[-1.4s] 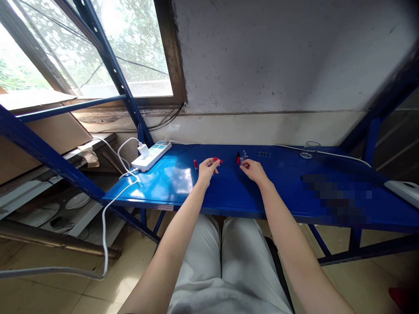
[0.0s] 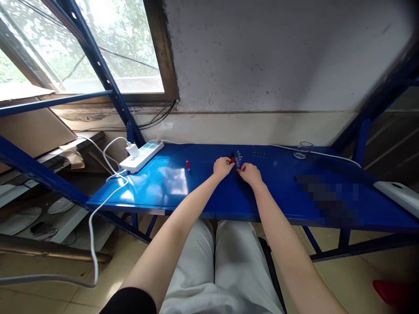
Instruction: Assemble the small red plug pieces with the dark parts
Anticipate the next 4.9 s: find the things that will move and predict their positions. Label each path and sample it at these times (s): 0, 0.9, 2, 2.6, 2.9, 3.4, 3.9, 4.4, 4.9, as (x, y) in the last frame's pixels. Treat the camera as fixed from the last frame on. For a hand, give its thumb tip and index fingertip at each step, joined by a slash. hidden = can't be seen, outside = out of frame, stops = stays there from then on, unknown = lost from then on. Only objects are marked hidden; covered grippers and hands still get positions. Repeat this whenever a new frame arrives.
red plug sleeve: (188, 164) (187, 164) (217, 163) (216, 167) (216, 166) (215, 166) (215, 164) (216, 162) (232, 164)
small metal clip: hidden hidden hidden hidden hidden hidden (220, 167) (231, 164) (238, 168)
left hand: (234, 164)/(232, 163) (208, 151)/(208, 149) (213, 159)/(215, 160) (213, 162)/(215, 164) (212, 162)/(214, 164) (212, 161)/(214, 164) (217, 166)/(216, 164) (219, 163)/(217, 163) (235, 166)/(232, 168)
right hand: (238, 170)/(241, 172) (235, 170)/(240, 174) (226, 167)/(227, 172) (222, 167)/(222, 173) (222, 167)/(221, 171) (219, 170)/(218, 169) (220, 171)/(218, 167) (230, 170)/(230, 170) (238, 169)/(240, 170)

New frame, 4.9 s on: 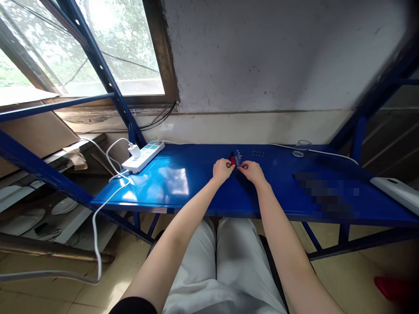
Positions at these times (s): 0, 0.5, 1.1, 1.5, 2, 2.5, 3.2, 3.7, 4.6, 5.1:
red plug sleeve: (232, 162) (232, 164) (232, 162) (208, 158) (202, 160) (204, 160) (207, 161) (208, 161) (201, 162) (194, 161)
small metal clip: (238, 167) (238, 168) (239, 166) (225, 159) (208, 163) (209, 165) (209, 165) hidden hidden hidden
left hand: (234, 165)/(232, 166) (234, 169)/(231, 166) (230, 166)/(233, 165) (207, 158)/(207, 157) (200, 160)/(200, 160) (200, 159)/(200, 159) (204, 162)/(207, 157) (205, 162)/(208, 157) (207, 164)/(206, 166) (196, 165)/(194, 167)
right hand: (238, 168)/(240, 169) (237, 169)/(239, 170) (238, 168)/(239, 169) (225, 164)/(226, 166) (209, 167)/(212, 167) (210, 168)/(213, 168) (209, 166)/(211, 167) (209, 165)/(212, 167) (209, 167)/(208, 165) (209, 165)/(209, 165)

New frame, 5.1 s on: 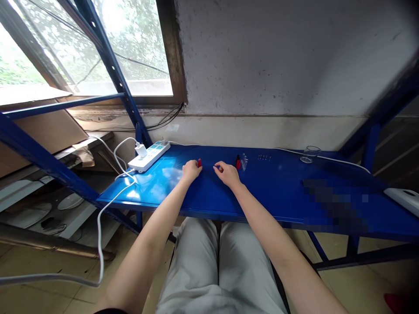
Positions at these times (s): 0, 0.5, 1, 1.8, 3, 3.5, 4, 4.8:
small metal clip: hidden hidden hidden (244, 167) (237, 167) (236, 167) (236, 168) (223, 163)
left hand: (201, 167)/(199, 169) (203, 167)/(199, 167) (235, 171)/(242, 160) (235, 166)/(238, 165) (228, 167)/(227, 167) (226, 166)/(226, 165) (230, 169)/(232, 158) (232, 169)/(234, 167)
right hand: (215, 167)/(214, 167) (252, 152)/(251, 154) (251, 169)/(251, 166) (243, 170)/(246, 170) (240, 172)/(241, 173) (239, 172)/(239, 174) (237, 171)/(239, 173) (234, 172)/(237, 175)

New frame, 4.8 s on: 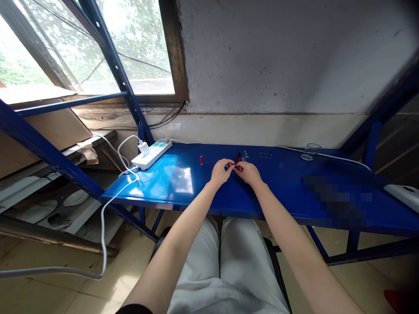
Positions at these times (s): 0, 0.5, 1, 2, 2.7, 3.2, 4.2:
red plug sleeve: (234, 165) (217, 152) (205, 159) stops
small metal clip: (225, 160) (217, 157) (206, 164) stops
left hand: (233, 166)/(235, 164) (217, 150)/(216, 148) (205, 157)/(205, 156) (206, 157)/(205, 157) (206, 158)/(206, 157) (205, 157)/(205, 157) (233, 166)/(239, 155)
right hand: (235, 169)/(238, 172) (233, 167)/(233, 166) (233, 167)/(233, 166) (234, 167)/(233, 167) (234, 167)/(233, 167) (234, 167)/(233, 167) (250, 165)/(248, 167)

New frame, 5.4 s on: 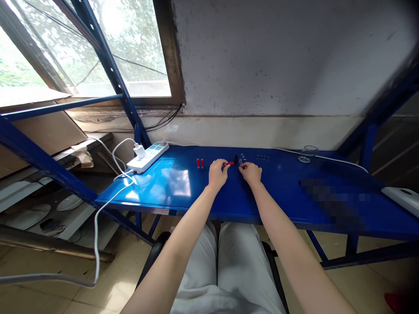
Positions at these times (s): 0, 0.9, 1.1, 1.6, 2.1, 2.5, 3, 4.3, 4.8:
red plug sleeve: (230, 164) (231, 163) (233, 162) (234, 167) (235, 167) (233, 168) (208, 163) stops
small metal clip: (240, 165) (234, 168) (235, 167) hidden hidden hidden (208, 167) stops
left hand: (228, 165)/(228, 165) (227, 164)/(230, 159) (230, 166)/(233, 157) (231, 166)/(233, 165) (232, 163)/(234, 164) (228, 164)/(229, 165) (206, 157)/(209, 159) stops
right hand: (240, 167)/(240, 169) (237, 171)/(237, 173) (236, 170)/(237, 173) (236, 170)/(235, 171) (235, 170)/(236, 172) (231, 171)/(232, 172) stops

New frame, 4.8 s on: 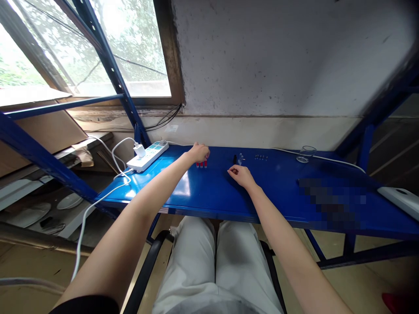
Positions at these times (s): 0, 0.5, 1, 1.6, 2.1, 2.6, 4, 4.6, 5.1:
black plug sleeve: (235, 161) (235, 161) (235, 161) (231, 164) (223, 165) (216, 163) (227, 164) (228, 168) (229, 170)
small metal clip: hidden (240, 161) (240, 161) (239, 163) (235, 165) (227, 163) (231, 164) (232, 168) hidden
left hand: (205, 159)/(207, 159) (227, 162)/(231, 156) (233, 167)/(237, 156) (229, 165)/(229, 163) (225, 166)/(225, 165) (218, 163)/(217, 163) (225, 165)/(226, 161) (231, 169)/(229, 168) (231, 172)/(231, 171)
right hand: (228, 171)/(229, 173) (241, 168)/(239, 170) (239, 170)/(237, 165) (237, 167)/(236, 164) (235, 167)/(233, 169) (230, 166)/(232, 173) (232, 167)/(231, 173) (235, 168)/(237, 175) (237, 168)/(240, 174)

